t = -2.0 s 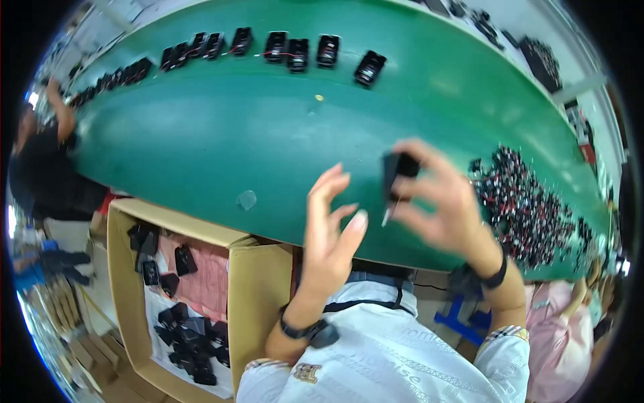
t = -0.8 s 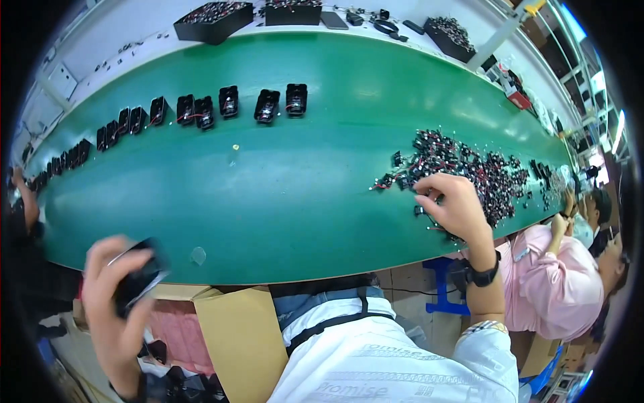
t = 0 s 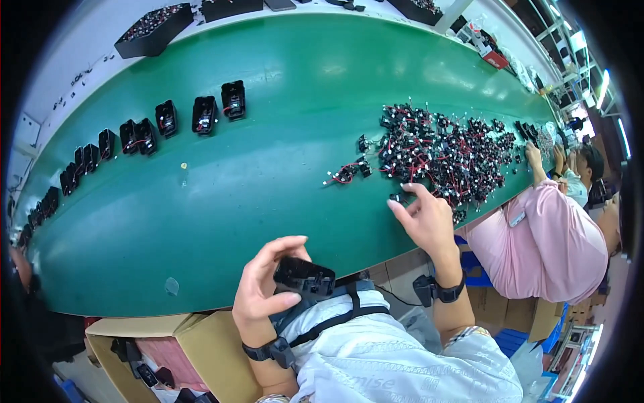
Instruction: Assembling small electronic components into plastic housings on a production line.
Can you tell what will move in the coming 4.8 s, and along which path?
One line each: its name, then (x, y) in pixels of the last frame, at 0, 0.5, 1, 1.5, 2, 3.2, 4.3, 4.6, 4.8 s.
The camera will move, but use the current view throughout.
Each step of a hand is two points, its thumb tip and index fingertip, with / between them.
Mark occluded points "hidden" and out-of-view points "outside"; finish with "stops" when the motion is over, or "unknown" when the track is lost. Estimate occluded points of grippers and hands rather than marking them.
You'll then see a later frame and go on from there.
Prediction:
black plastic housing: (304, 277) (291, 276) (309, 260) (308, 271) (310, 274) (276, 256) (233, 105) stops
small wired component: (396, 198) (377, 212) (353, 255) (313, 287) (307, 280) hidden hidden hidden hidden
left hand: (299, 299)/(299, 238) (285, 296)/(286, 245) (292, 280)/(299, 219) (284, 285)/(300, 229) (287, 282)/(297, 234) (276, 272)/(246, 248) (180, 380)/(163, 368) (195, 363)/(166, 350) (194, 374)/(170, 361)
right hand: (401, 203)/(407, 197) (377, 219)/(384, 215) (357, 263)/(361, 254) (323, 288)/(321, 282) (323, 293)/(315, 280) (285, 271)/(274, 263) (273, 109)/(269, 85) (361, 182)/(353, 152) (348, 181)/(344, 168)

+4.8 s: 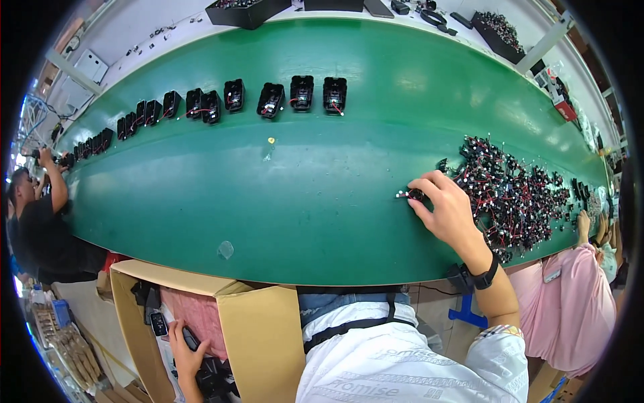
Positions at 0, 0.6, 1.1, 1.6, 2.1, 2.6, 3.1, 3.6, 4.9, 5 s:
black plastic housing: (190, 339) (251, 192) (344, 170) (348, 215) (344, 238) (341, 237) (341, 237) (347, 257) (356, 252) (357, 245)
small wired component: hidden hidden (430, 229) (420, 234) (396, 248) (387, 274) (373, 271) (351, 260) hidden hidden
small wired component: (415, 194) (398, 197) (407, 211) stops
left hand: (202, 342)/(182, 323) (234, 206)/(230, 174) (358, 185)/(329, 142) (354, 231)/(347, 184) (362, 262)/(355, 233) (387, 275)/(380, 276) (358, 265)/(357, 254) (359, 276)/(344, 224) (371, 284)/(339, 228) (362, 293)/(329, 239)
right hand: (417, 200)/(416, 186) (396, 194)/(398, 170) (414, 228)/(437, 188) (414, 243)/(422, 222) (402, 251)/(397, 236) (388, 281)/(389, 265) (382, 276)/(385, 270) (360, 267)/(362, 261) (386, 264)/(373, 254) (393, 253)/(369, 246)

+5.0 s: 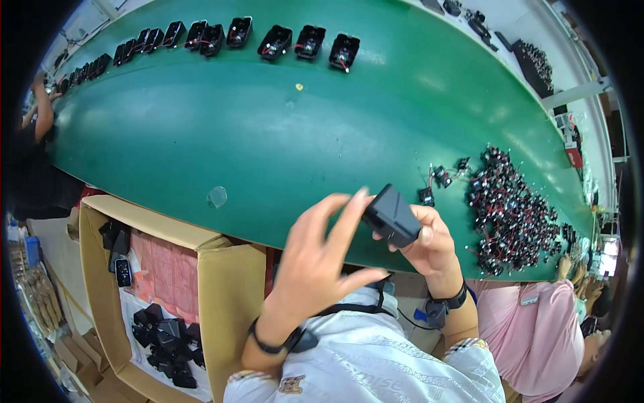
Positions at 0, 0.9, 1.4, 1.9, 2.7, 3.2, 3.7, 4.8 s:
black plastic housing: (391, 216) (362, 57) stops
black plastic housing: hidden (162, 334) (172, 325) (147, 192) (370, 236) (373, 249) (363, 259) (369, 256)
small wired component: hidden hidden hidden hidden (434, 226) (406, 247) (400, 253) (382, 269)
left hand: (376, 270)/(358, 202) (168, 339)/(160, 323) (176, 324)/(169, 310) (151, 203)/(160, 175) (383, 261)/(386, 216) (376, 275)/(381, 232) (369, 290)/(377, 232) (374, 278)/(387, 216)
right hand: (419, 233)/(391, 221) (413, 100)/(422, 74) (420, 210)/(427, 191) (438, 208)/(440, 204) (430, 234)/(438, 217) (410, 259)/(412, 250) (405, 258)/(415, 250) (382, 292)/(390, 271)

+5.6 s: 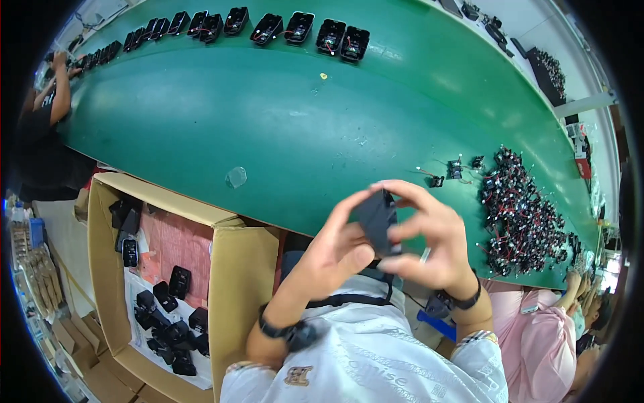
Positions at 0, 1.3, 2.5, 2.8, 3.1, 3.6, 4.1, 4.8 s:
black plastic housing: (377, 221) (374, 47) stops
black plastic housing: hidden (176, 200) (438, 198) (424, 183) (395, 204) (386, 212) (389, 220) (388, 220)
small wired component: (436, 181) (436, 181) (457, 229) (443, 225) (436, 237) (439, 233) (425, 235) (413, 239)
left hand: (364, 258)/(364, 196) (183, 219)/(176, 179) (411, 203)/(449, 172) (410, 196)/(427, 154) (391, 217)/(402, 170) (383, 230)/(399, 181) (383, 238)/(402, 189) (383, 239)/(401, 188)
right hand: (391, 265)/(392, 232) (454, 190)/(456, 175) (460, 220)/(461, 215) (447, 223)/(452, 210) (455, 256)/(455, 230) (439, 243)/(440, 231) (426, 242)/(430, 230) (417, 248)/(420, 240)

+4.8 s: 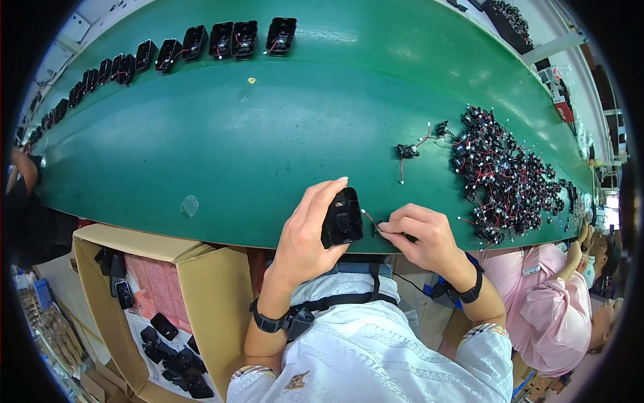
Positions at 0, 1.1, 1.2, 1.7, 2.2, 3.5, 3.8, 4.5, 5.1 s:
black plastic housing: (342, 217) (341, 245) (332, 233) (322, 257) (327, 253) (353, 216) (343, 210) (322, 212) (285, 31)
small wired component: (378, 229) (355, 247) (360, 249) (351, 250) (330, 268) hidden hidden hidden hidden
left hand: (344, 236)/(346, 180) (292, 209)/(345, 203) (288, 192)/(336, 214) (276, 191)/(335, 213) (292, 199)/(334, 213) (382, 246)/(351, 182) (360, 229)/(338, 181) (357, 234)/(330, 176) (230, 315)/(216, 299)
right hand: (386, 236)/(386, 228) (365, 245)/(373, 239) (360, 249)/(369, 245) (357, 254)/(362, 251) (340, 269)/(343, 263) (382, 236)/(371, 228) (380, 229)/(368, 224) (368, 212)/(349, 213) (272, 51)/(295, 37)

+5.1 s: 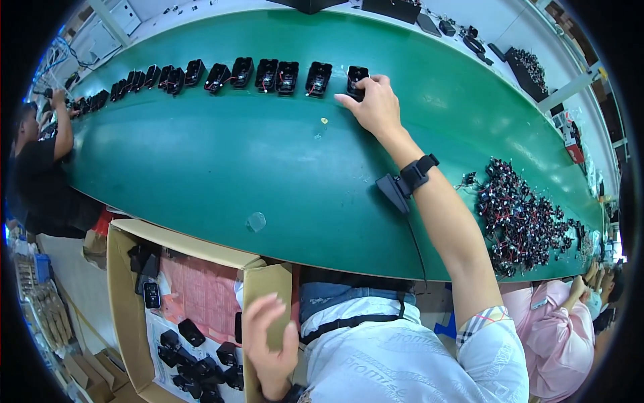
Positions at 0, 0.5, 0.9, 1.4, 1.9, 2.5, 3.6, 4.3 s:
black plastic housing: hidden hidden (193, 337) (390, 161) (430, 186) (413, 213) (418, 248) (415, 265)
small wired component: (444, 197) (444, 197) (442, 197) (440, 204) (451, 192) (455, 214) (421, 260) (418, 270)
left hand: (292, 321)/(282, 305) (197, 328)/(171, 306) (205, 343)/(183, 318) (382, 193)/(382, 164) (433, 208)/(435, 165) (418, 229)/(409, 175) (425, 273)/(424, 221) (429, 286)/(434, 239)
right hand: (342, 98)/(361, 88) (441, 170)/(447, 163) (433, 204)/(448, 189) (443, 204)/(447, 202) (460, 191)/(462, 192) (462, 209)/(460, 206) (423, 259)/(435, 261) (427, 277)/(437, 286)

